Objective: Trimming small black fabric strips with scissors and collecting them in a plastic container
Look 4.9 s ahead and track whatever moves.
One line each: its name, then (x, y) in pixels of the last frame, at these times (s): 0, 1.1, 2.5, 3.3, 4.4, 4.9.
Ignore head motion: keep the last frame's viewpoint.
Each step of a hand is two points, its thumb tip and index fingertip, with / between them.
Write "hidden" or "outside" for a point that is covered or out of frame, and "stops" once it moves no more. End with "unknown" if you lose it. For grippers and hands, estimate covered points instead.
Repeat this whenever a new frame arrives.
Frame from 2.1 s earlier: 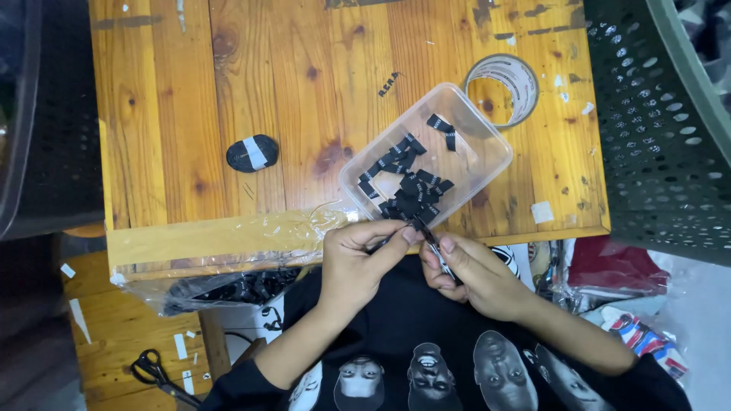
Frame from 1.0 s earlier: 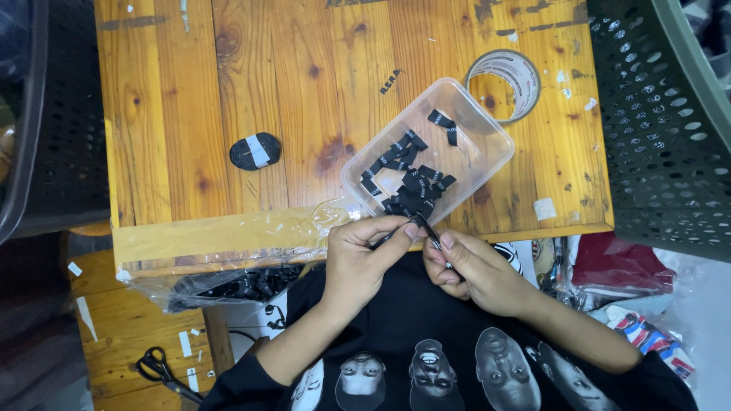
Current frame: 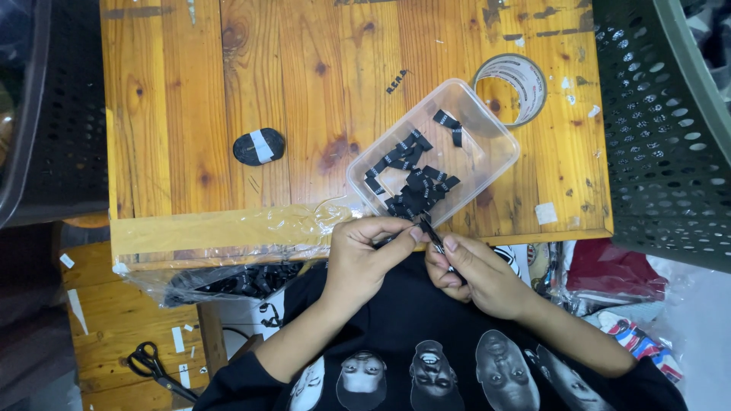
small black thread snips: (440, 245) (451, 242) (457, 252) (442, 246) stops
right hand: (446, 237)/(438, 270) (463, 233)/(443, 262) (470, 241)/(445, 271) (451, 236)/(442, 272) stops

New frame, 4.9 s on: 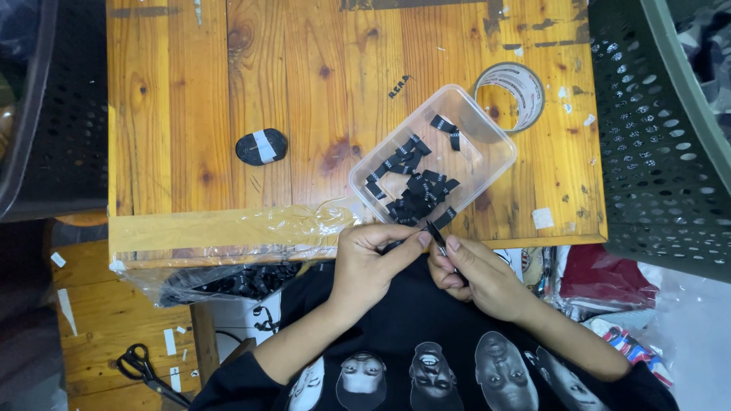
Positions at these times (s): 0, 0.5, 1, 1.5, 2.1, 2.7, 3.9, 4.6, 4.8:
small black thread snips: (442, 245) (441, 246) (440, 246) (456, 245) (516, 229) (502, 218) (440, 249) stops
black fabric label ribbon: (428, 228) (423, 230) (420, 232) (416, 231) (437, 248) (430, 235) (422, 226) stops
left hand: (426, 234)/(429, 227) (426, 234)/(428, 227) (425, 234)/(427, 230) (418, 237)/(422, 233) (433, 254)/(441, 250) (423, 243)/(427, 236) (420, 231)/(422, 223) stops
right hand: (451, 235)/(445, 273) (450, 236)/(445, 274) (448, 238)/(445, 274) (467, 235)/(448, 263) (467, 232)/(469, 228) (481, 228)/(461, 206) (445, 242)/(433, 273) stops

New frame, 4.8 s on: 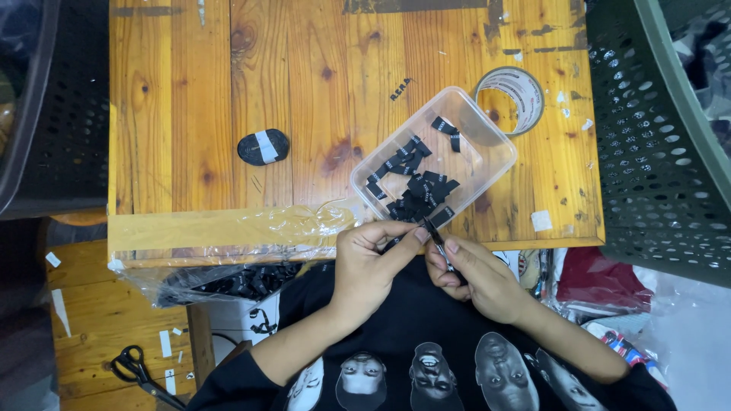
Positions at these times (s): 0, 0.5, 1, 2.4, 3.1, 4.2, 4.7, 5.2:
small black thread snips: (441, 249) (442, 248) (441, 248) (441, 248) (445, 247) (477, 244) (447, 253) (443, 248)
right hand: (448, 240)/(437, 271) (447, 240)/(438, 271) (447, 239)/(440, 270) (448, 241)/(444, 272) (452, 239)/(441, 269) (475, 237)/(451, 256) (457, 241)/(445, 278) (454, 237)/(450, 276)

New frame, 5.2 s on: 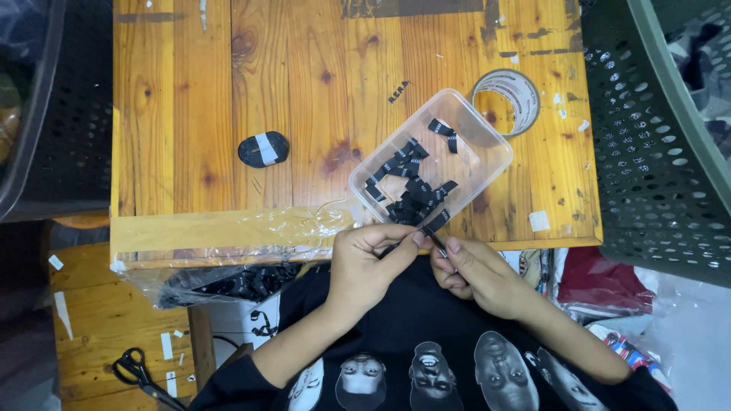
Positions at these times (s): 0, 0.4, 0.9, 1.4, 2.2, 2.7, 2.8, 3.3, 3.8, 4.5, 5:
small black thread snips: (441, 248) (440, 248) (439, 248) (438, 248) (438, 246) (437, 245) (437, 245) (480, 242) (511, 228) (449, 256) (442, 251)
black fabric label ribbon: (426, 229) (425, 230) (425, 231) (424, 231) (425, 230) (426, 231) (420, 233) (425, 241) (439, 244) (417, 226) (423, 227)
left hand: (422, 236)/(426, 227) (421, 236)/(425, 227) (420, 236)/(427, 227) (422, 235)/(426, 228) (422, 236)/(427, 230) (423, 238)/(428, 232) (423, 238)/(427, 232) (424, 242)/(431, 240) (433, 253)/(441, 251) (414, 234)/(416, 226) (421, 234)/(423, 225)
right hand: (452, 236)/(448, 276) (450, 234)/(448, 276) (449, 235)/(449, 278) (449, 237)/(449, 279) (448, 232)/(450, 277) (446, 230)/(450, 275) (445, 230)/(451, 278) (440, 247)/(440, 226) (470, 227)/(468, 225) (460, 250)/(427, 268) (452, 240)/(431, 272)

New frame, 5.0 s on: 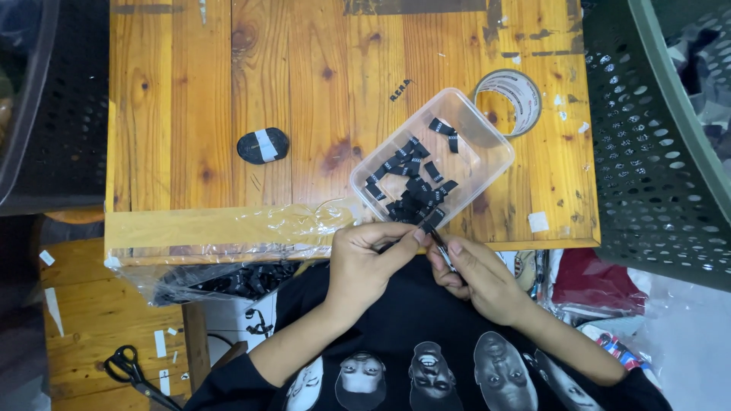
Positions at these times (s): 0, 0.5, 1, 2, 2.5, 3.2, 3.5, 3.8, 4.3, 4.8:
small black thread snips: (443, 250) (441, 248) (440, 247) (438, 246) (438, 247) (474, 238) (484, 237) (496, 224) (441, 255) (440, 248)
black fabric label ribbon: (425, 226) (424, 225) (424, 225) (426, 231) (426, 232) (425, 238) (435, 247) (436, 242) (413, 224) (427, 230)
left hand: (423, 233)/(425, 224) (422, 232)/(426, 223) (420, 233)/(424, 224) (422, 236)/(426, 230) (424, 237)/(426, 231) (424, 240)/(430, 238) (433, 248)/(440, 249) (429, 249)/(430, 242) (417, 231)/(417, 222) (425, 236)/(424, 227)
right hand: (453, 240)/(432, 272) (450, 237)/(434, 271) (449, 237)/(436, 271) (448, 238)/(440, 272) (447, 238)/(442, 273) (444, 251)/(437, 238) (444, 240)/(443, 234) (463, 226)/(456, 225) (450, 248)/(423, 267) (449, 240)/(437, 275)

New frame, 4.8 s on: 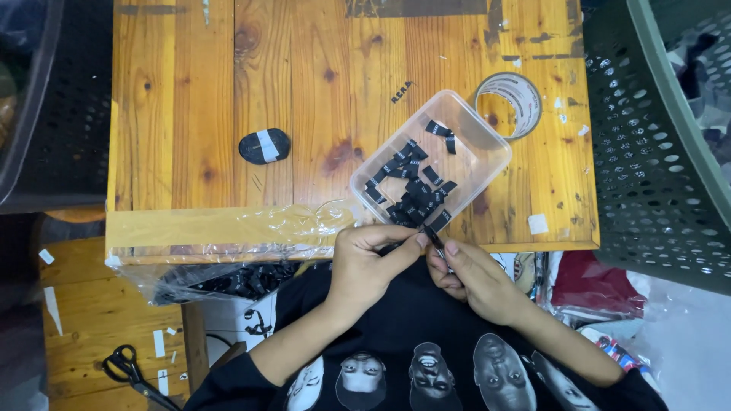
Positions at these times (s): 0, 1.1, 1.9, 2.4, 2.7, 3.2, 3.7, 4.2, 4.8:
small black thread snips: (441, 249) (440, 246) (439, 246) (438, 246) (490, 243) (498, 241) (504, 227) (446, 256) (441, 250)
black fabric label ribbon: (428, 231) (428, 233) (429, 233) (424, 235) (421, 246) (435, 258) (439, 252) (418, 229) (425, 231)
left hand: (426, 237)/(425, 228) (427, 237)/(429, 231) (428, 238)/(430, 232) (427, 241)/(429, 234) (428, 250)/(431, 245) (434, 262)/(438, 252) (435, 256)/(440, 247) (420, 237)/(421, 228) (424, 237)/(425, 228)
right hand: (450, 241)/(437, 276) (448, 239)/(447, 277) (447, 239)/(449, 277) (449, 238)/(445, 275) (457, 259)/(450, 239) (459, 248)/(457, 245) (471, 234)/(467, 234) (459, 243)/(431, 269) (450, 237)/(438, 276)

